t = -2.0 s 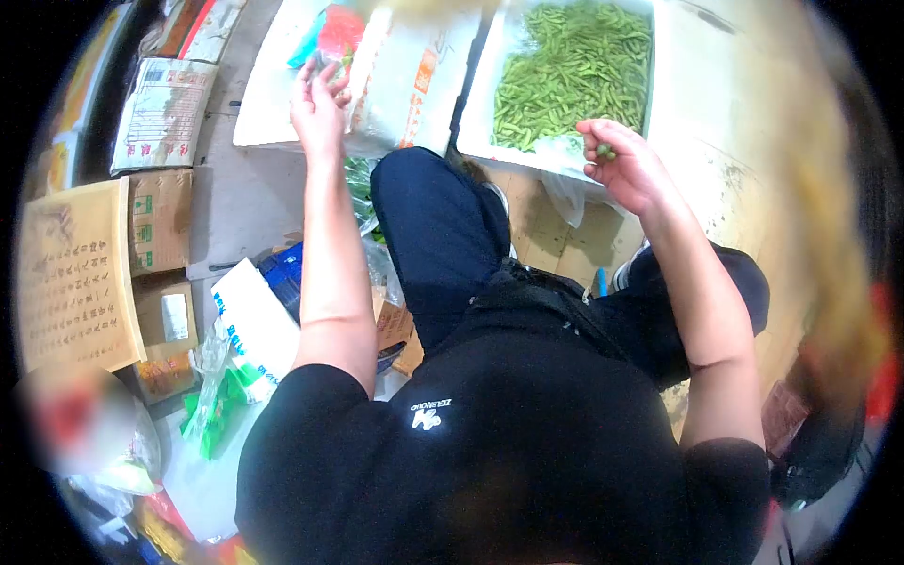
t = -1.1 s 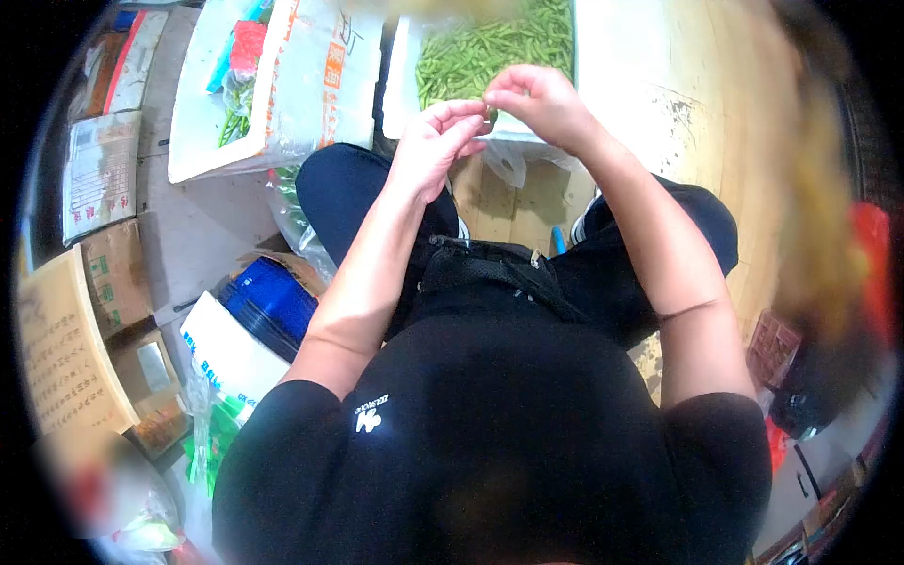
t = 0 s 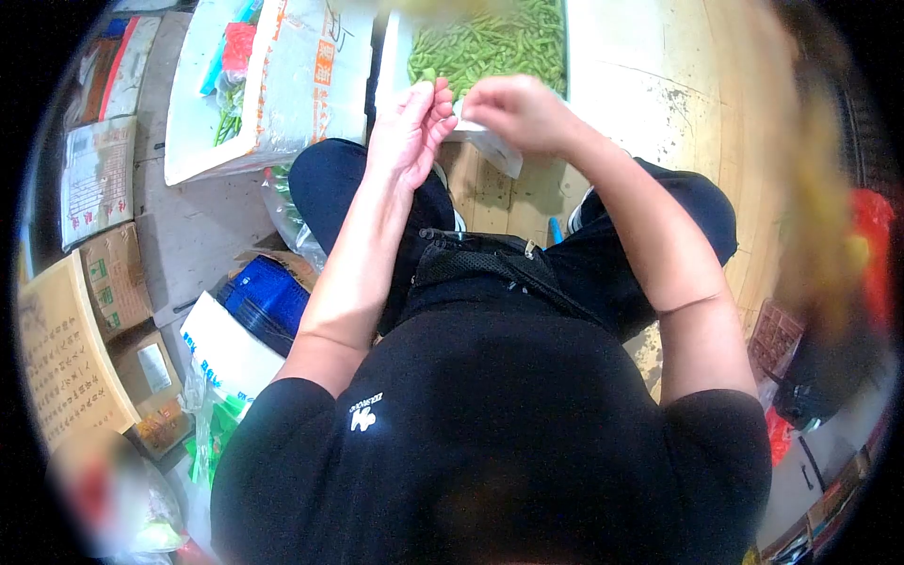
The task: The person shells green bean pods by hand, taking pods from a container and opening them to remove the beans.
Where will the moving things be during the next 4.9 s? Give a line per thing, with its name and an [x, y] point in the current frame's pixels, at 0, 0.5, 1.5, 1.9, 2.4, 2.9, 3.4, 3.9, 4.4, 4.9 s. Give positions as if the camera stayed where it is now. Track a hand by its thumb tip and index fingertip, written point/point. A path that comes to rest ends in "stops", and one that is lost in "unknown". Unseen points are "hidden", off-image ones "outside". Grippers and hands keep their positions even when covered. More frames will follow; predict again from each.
green bean pod: [429, 78] [456, 84] [461, 98] [466, 101] [471, 97] [459, 90] [457, 99] [463, 103] stops
left hand: [424, 86]/[440, 83] [452, 95]/[469, 88] [462, 109]/[458, 88] [468, 111]/[464, 94] [460, 99]/[462, 91] [450, 92]/[455, 90] [450, 102]/[453, 99] stops
right hand: [471, 110]/[470, 106] [466, 86]/[457, 81] [470, 104]/[467, 92] [473, 104]/[468, 96] [485, 91]/[470, 92] [472, 96]/[460, 79] [466, 107]/[456, 87] [468, 106]/[459, 88] stops

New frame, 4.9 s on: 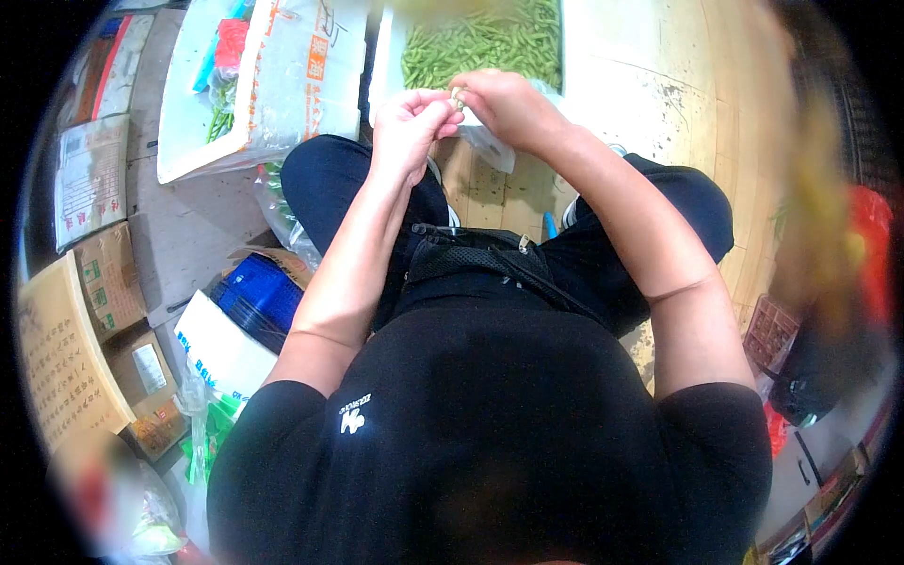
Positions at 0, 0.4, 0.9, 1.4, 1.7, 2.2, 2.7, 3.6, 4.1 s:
clear plastic bag: [493, 147] [493, 147] [493, 147] [493, 147] [493, 147] [493, 147] [493, 147] [493, 147] [506, 113]
green bean pod: [458, 97] [457, 95] [459, 94] [453, 86] [465, 96] [465, 88] [451, 83] [216, 108] hidden
handful of shelled beans: hidden hidden hidden hidden hidden hidden hidden [557, 50] [587, 22]
left hand: [449, 100]/[451, 95] [449, 94]/[450, 90] [452, 95]/[453, 90] [446, 90]/[445, 87] [456, 94]/[456, 92] [454, 88]/[457, 83] [448, 90]/[448, 87] [227, 101]/[220, 89] [504, 154]/[499, 163]
right hand: [463, 95]/[460, 85] [460, 90]/[461, 90] [464, 83]/[468, 93] [462, 78]/[461, 78] [464, 81]/[465, 92] [470, 71]/[466, 80] [460, 86]/[459, 80] [562, 24]/[547, 22] outside

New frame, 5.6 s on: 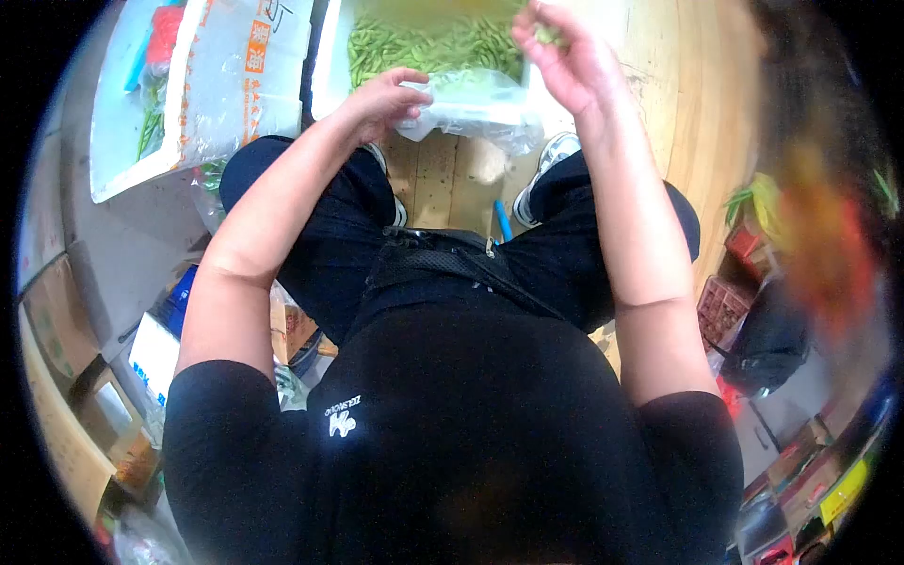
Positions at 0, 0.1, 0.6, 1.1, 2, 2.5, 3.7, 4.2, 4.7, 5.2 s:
clear plastic bag: [470, 110] [469, 108] [448, 78] [487, 97] [441, 77] [461, 81] [466, 109] stops
handful of shelled beans: [545, 34] [509, 56] hidden hidden hidden hidden hidden hidden hidden hidden
handful of green bean pods: hidden hidden hidden hidden hidden hidden [392, 11] [406, 7] [386, 2] [415, 17]
green bean pod: hidden hidden hidden hidden hidden [481, 17] outside outside outside [453, 12]
left hand: [430, 97]/[428, 82] [423, 80]/[426, 69] [407, 34]/[428, 31] [423, 47]/[438, 38] [421, 88]/[434, 82] [434, 86]/[436, 76] outside outside outside outside/[453, 14]
right hand: [550, 9]/[535, 7] [509, 44]/[496, 39] [446, 58]/[437, 54] [492, 91]/[487, 83] [477, 21]/[469, 11] [481, 25]/[478, 17] outside outside outside [485, 12]/outside

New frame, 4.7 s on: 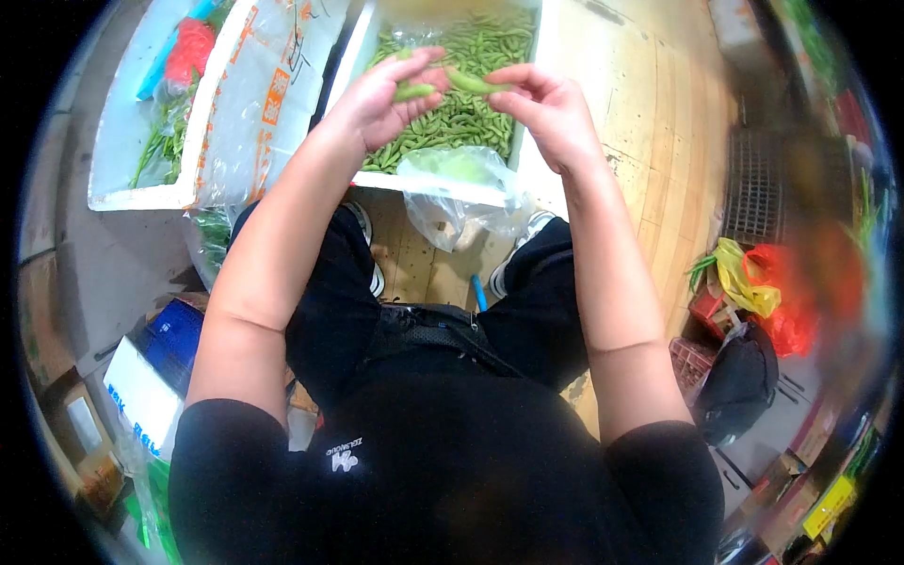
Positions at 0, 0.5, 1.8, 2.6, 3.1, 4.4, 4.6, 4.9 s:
handful of green bean pods: [412, 89] [438, 112] [441, 116] [445, 116] [420, 131] [442, 108] stops
green bean pod: [476, 83] [472, 113] [478, 87] [487, 83] [486, 87] [474, 101] stops
left hand: [421, 56]/[436, 55] [472, 100]/[471, 113] [468, 83]/[474, 97] [467, 95]/[468, 102] [451, 87]/[455, 95] [483, 115]/[474, 96] stops
right hand: [494, 97]/[490, 80] [499, 117]/[483, 100] [491, 89]/[486, 82] [502, 80]/[489, 70] [496, 85]/[483, 76] [491, 102]/[483, 94] stops

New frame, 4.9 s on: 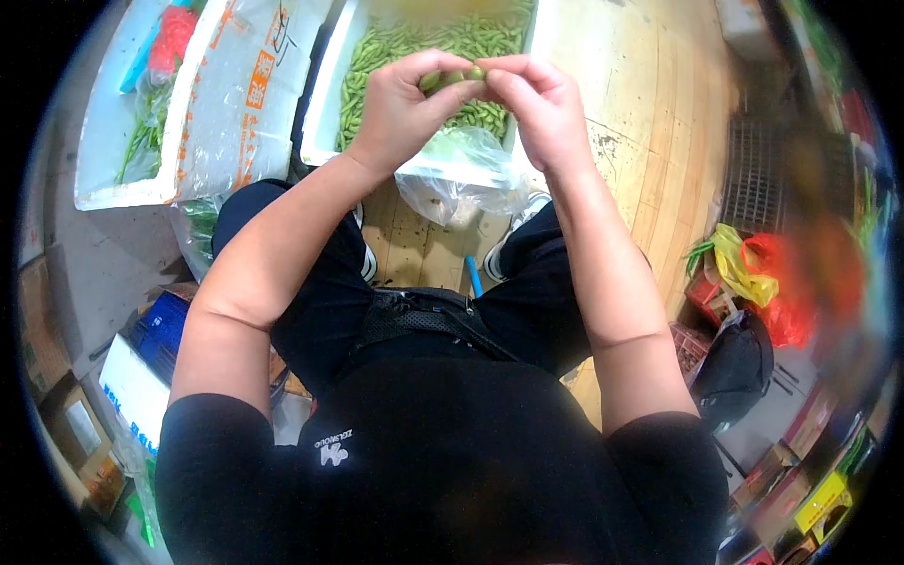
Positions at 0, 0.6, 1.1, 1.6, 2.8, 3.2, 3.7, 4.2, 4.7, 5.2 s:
handful of green bean pods: [431, 82] [434, 89] [429, 99] [426, 101] [428, 81] [422, 81] [420, 92] [408, 90] [401, 92] [323, 39]
left hand: [478, 89]/[473, 72] [479, 96]/[473, 77] [480, 89]/[482, 80] [476, 76]/[483, 72] [477, 84]/[475, 65] [475, 90]/[469, 82] [475, 86]/[470, 83] [454, 74]/[449, 66] [411, 53]/[423, 53] [311, 11]/[326, 7]
right hand: [492, 75]/[482, 67] [491, 76]/[486, 72] [496, 77]/[494, 72] [502, 71]/[500, 65] [487, 73]/[485, 62] [485, 80]/[479, 68] [489, 78]/[480, 60] [502, 68]/[496, 54] [499, 78]/[485, 61] [466, 99]/[459, 94]

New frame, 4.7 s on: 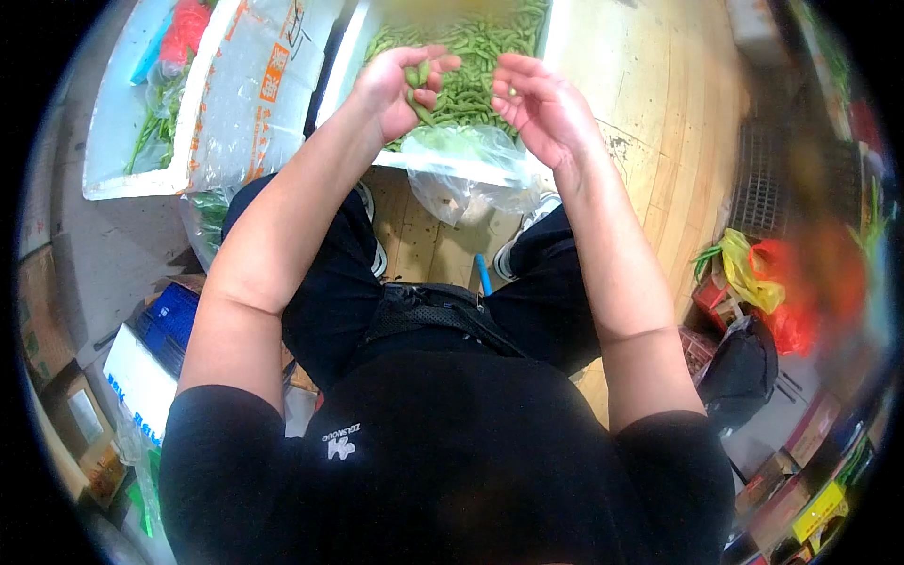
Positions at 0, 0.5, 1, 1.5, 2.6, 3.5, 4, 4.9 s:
handful of green bean pods: [418, 89] [340, 34] [328, 29] [332, 36] [381, 46] [403, 36] [358, 24] [465, 53]
green bean pod: hidden hidden hidden [453, 50] [448, 44] [499, 75] [95, 159] hidden
left hand: [428, 50]/[440, 51] [329, 5]/[343, 2] outside [315, 4]/[332, 0] [428, 54]/[429, 43] outside outside [505, 55]/[510, 40]
right hand: [516, 78]/[502, 60] [482, 97]/[475, 93] [442, 75]/[441, 66] [447, 48]/[452, 43] [449, 51]/[427, 14] [501, 73]/[502, 77] [128, 142]/[112, 146] [518, 50]/[513, 30]

